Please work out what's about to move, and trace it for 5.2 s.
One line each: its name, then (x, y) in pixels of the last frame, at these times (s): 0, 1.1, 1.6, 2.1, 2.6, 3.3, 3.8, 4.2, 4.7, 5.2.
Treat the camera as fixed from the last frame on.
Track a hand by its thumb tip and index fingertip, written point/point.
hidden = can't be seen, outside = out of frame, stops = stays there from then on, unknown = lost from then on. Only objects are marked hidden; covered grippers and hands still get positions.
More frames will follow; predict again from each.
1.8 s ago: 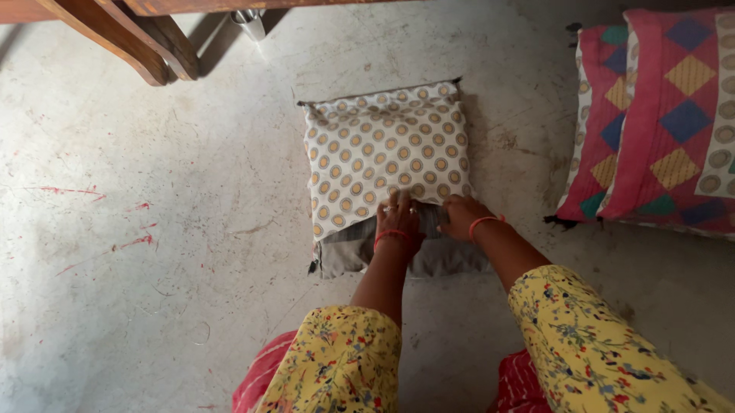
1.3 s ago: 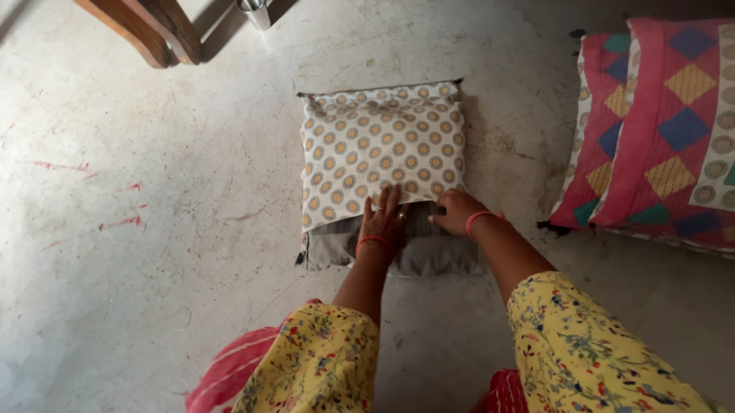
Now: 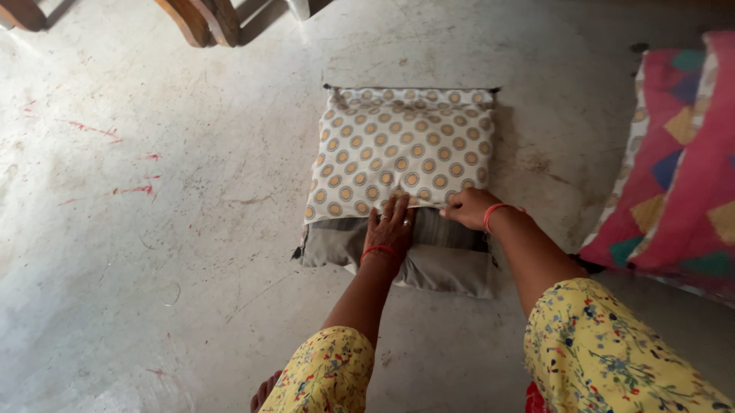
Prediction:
left hand: (405, 225)/(410, 203) (399, 244)/(404, 207) (401, 244)/(404, 209) stops
right hand: (442, 214)/(450, 213) (442, 264)/(443, 215) (445, 275)/(443, 219) (443, 275)/(446, 218) (443, 275)/(446, 216) (448, 279)/(446, 220) (443, 271)/(442, 214) (444, 268)/(444, 213) stops

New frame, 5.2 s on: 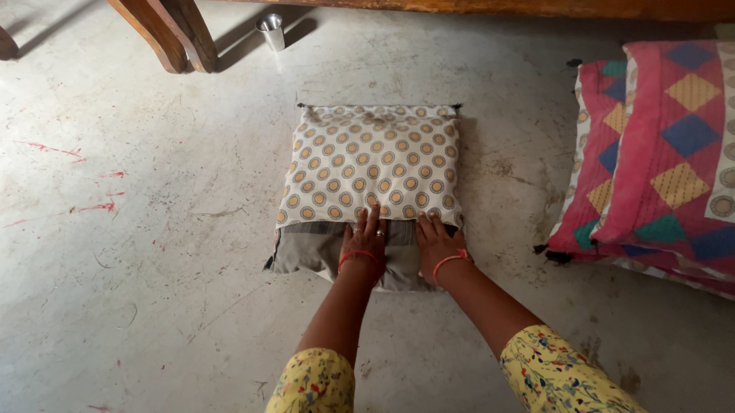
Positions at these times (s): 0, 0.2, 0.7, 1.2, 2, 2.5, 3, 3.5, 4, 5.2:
left hand: (382, 256)/(382, 213) (379, 253)/(380, 212) (355, 262)/(371, 228) (308, 280)/(319, 238) (328, 265)/(304, 228) (294, 233)/(305, 237) (290, 235)/(307, 243) (319, 248)/(317, 238) (309, 270)/(309, 260) (400, 280)/(387, 241)
right hand: (422, 273)/(418, 222) (422, 267)/(417, 219) (423, 270)/(418, 219) (426, 264)/(422, 212) (431, 254)/(431, 208) (351, 271)/(338, 234) (354, 250)/(319, 238) (366, 227)/(342, 211) (370, 241)/(348, 223) (447, 217)/(473, 203)

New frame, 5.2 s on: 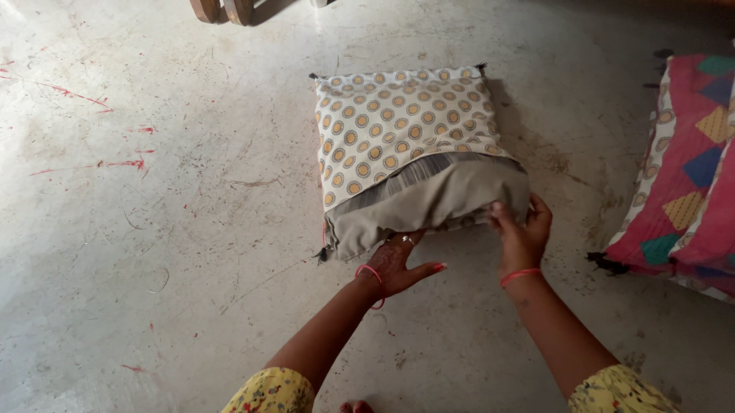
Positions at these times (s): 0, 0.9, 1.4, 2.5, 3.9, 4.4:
grey cushion in a pink and white patterned cover: (416, 158) (416, 160) (407, 165) (404, 173) (407, 172) (410, 169)
left hand: (441, 269)/(425, 226) (359, 223)/(343, 213) (446, 286)/(454, 229) (452, 274)/(462, 226) (424, 257)/(420, 221) (389, 247)/(367, 209)
right hand: (497, 205)/(525, 192) (504, 211)/(527, 200) (511, 220)/(508, 220) (495, 244)/(501, 234) (447, 267)/(461, 227) (483, 240)/(479, 206)

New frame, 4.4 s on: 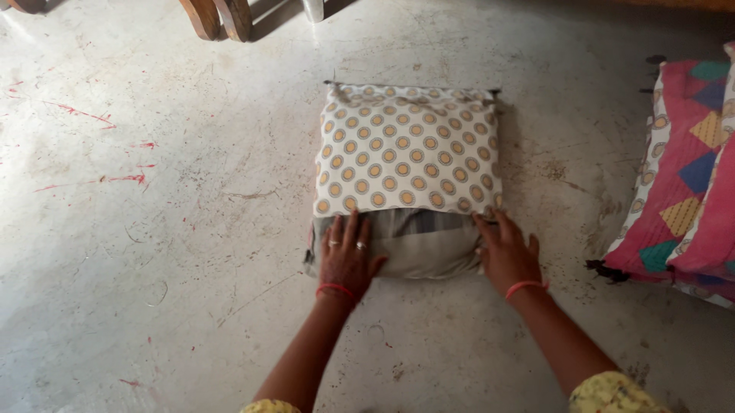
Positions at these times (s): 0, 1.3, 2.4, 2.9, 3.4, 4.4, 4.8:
grey cushion in a pink and white patterned cover: (407, 179) (407, 179) (411, 185) (417, 181) (412, 150) (441, 201) (443, 202)
left hand: (385, 257)/(364, 219) (384, 248)/(378, 220) (345, 234)/(323, 215) (329, 200)/(337, 186) (338, 213)/(353, 214) (356, 240)/(356, 234) (344, 209)/(341, 210)
right hand: (480, 250)/(476, 216) (428, 258)/(429, 234) (347, 295)/(351, 223) (385, 234)/(384, 191) (448, 138)/(453, 124) (533, 246)/(586, 249) (506, 190)/(514, 172)

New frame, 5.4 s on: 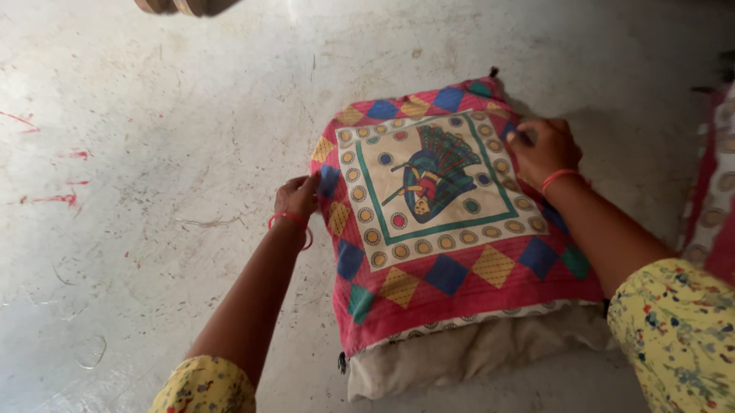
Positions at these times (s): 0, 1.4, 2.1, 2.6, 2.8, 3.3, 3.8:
grey cushion in a pink and white patterned cover: (450, 235) (456, 240) (461, 248) (466, 235) (467, 233) (467, 228) (454, 221)
left hand: (318, 173)/(315, 181) (400, 216)/(371, 172) (415, 336)/(383, 272) (386, 323)/(385, 278) (384, 320)/(394, 281) (405, 343)/(420, 319) (374, 342)/(377, 298)
right hand: (510, 137)/(520, 131) (500, 162)/(498, 142) (468, 287)/(475, 253) (415, 375)/(407, 332) (417, 361)/(407, 329) (411, 325)/(414, 296) (438, 333)/(451, 303)

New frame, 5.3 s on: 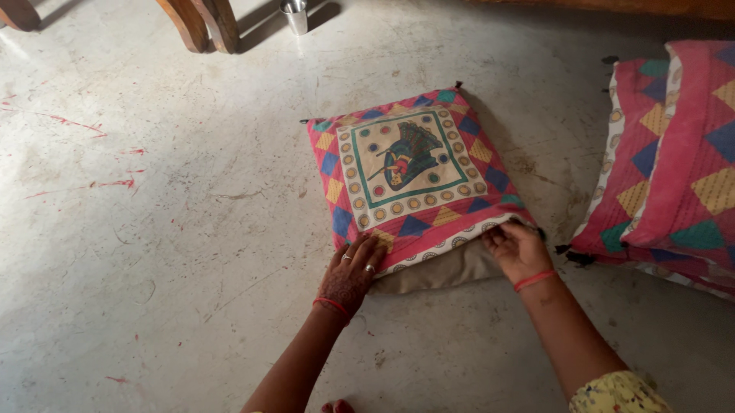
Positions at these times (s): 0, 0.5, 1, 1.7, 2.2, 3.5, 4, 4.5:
grey cushion in a pink and white patterned cover: (416, 186) (420, 195) (422, 197) (426, 187) (407, 167) (407, 210) (407, 207) (409, 222)
left hand: (367, 272)/(381, 244) (363, 277)/(378, 251) (353, 272)/(325, 247) (360, 237)/(365, 231) (353, 222)/(353, 224) (348, 238)/(337, 230) (311, 193)/(301, 202) (315, 178)/(316, 191)
right hand: (505, 225)/(503, 214) (505, 251)/(516, 248) (479, 255)/(491, 220) (405, 256)/(400, 210) (427, 161)/(439, 121) (493, 215)/(525, 191) (454, 173)/(467, 158) (438, 159)/(455, 145)

